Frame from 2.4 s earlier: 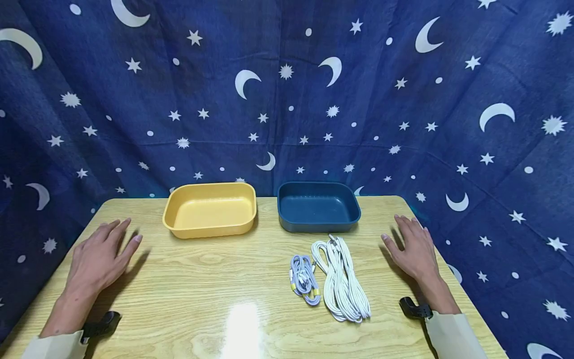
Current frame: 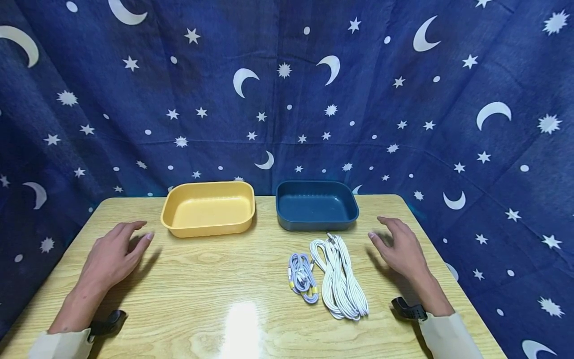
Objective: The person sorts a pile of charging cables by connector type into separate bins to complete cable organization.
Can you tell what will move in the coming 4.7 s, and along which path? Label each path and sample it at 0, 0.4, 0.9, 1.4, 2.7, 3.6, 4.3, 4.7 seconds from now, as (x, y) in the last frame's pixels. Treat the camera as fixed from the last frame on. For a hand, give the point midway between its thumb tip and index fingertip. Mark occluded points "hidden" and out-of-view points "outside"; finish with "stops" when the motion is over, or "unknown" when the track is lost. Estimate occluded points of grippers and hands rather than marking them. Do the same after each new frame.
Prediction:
left hand: (146, 229) (149, 228) (155, 226) (158, 226) (164, 224) (173, 226) stops
right hand: (378, 227) (373, 228) (367, 231) (360, 234) (336, 251) (314, 268) (301, 281) (296, 287)

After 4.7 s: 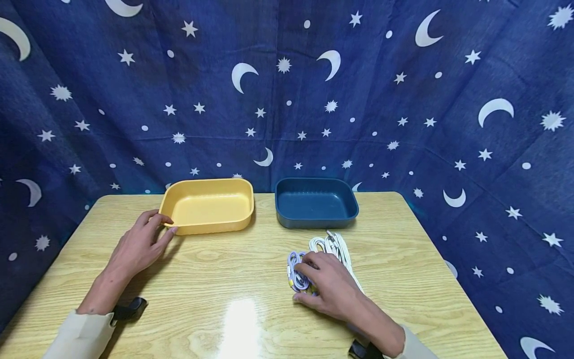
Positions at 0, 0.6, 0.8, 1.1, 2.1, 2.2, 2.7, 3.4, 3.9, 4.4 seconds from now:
small coiled lavender cable: (299, 266) (298, 264) (297, 265) (297, 264) (300, 257) (300, 255) (301, 243) (298, 230) (294, 222) (285, 218)
right hand: (295, 285) (299, 278) (302, 278) (303, 274) (313, 260) (313, 258) (315, 248) (310, 237) (305, 229) (295, 224)

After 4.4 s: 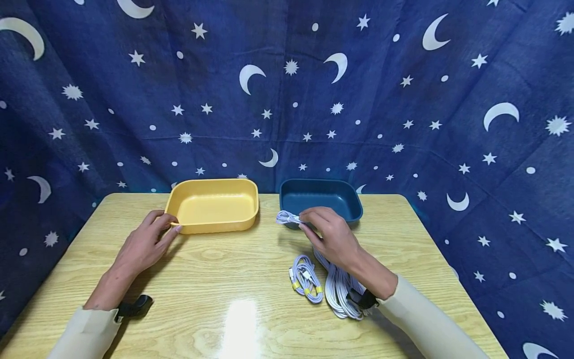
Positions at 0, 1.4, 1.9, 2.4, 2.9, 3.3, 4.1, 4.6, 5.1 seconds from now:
small coiled lavender cable: (291, 218) (268, 210) (264, 208) (258, 203) (251, 204) (247, 204) (242, 201) (237, 201) (235, 199)
right hand: (301, 224) (278, 214) (274, 211) (268, 206) (261, 207) (256, 207) (250, 205) (245, 204) (241, 201)

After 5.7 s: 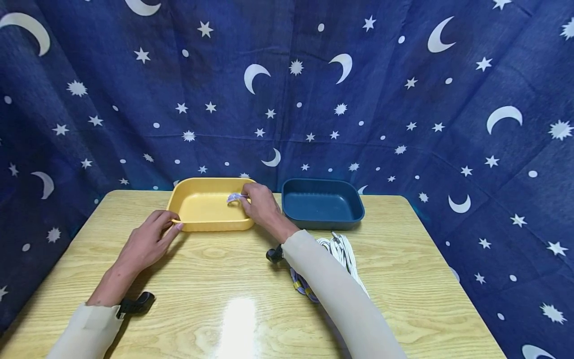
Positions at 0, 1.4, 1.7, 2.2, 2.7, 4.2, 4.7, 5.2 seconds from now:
right hand: (242, 198) (254, 195) (258, 197) (262, 211) (266, 224) (284, 263) (289, 268) (293, 275)

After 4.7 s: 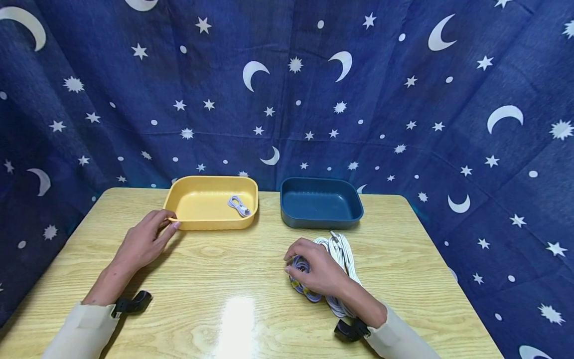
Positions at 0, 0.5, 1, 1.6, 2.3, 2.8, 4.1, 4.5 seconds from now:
lavender cable with yellow tie: (310, 287) (310, 287) (310, 287) (309, 282) (307, 279) (306, 279) (297, 270) (295, 266)
right hand: (287, 267) (291, 274) (296, 282) (302, 292) (310, 291) (312, 289) (301, 279) (300, 274)

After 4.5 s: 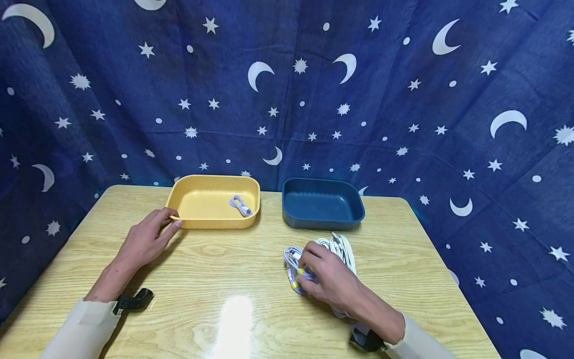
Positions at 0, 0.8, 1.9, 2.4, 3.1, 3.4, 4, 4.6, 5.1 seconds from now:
lavender cable with yellow tie: (298, 265) (294, 254) (283, 243) (277, 234) (271, 225) (269, 221) (263, 215) (254, 212) (248, 211)
right hand: (302, 274) (297, 264) (286, 252) (278, 242) (273, 234) (272, 229) (267, 222) (256, 220) (250, 215)

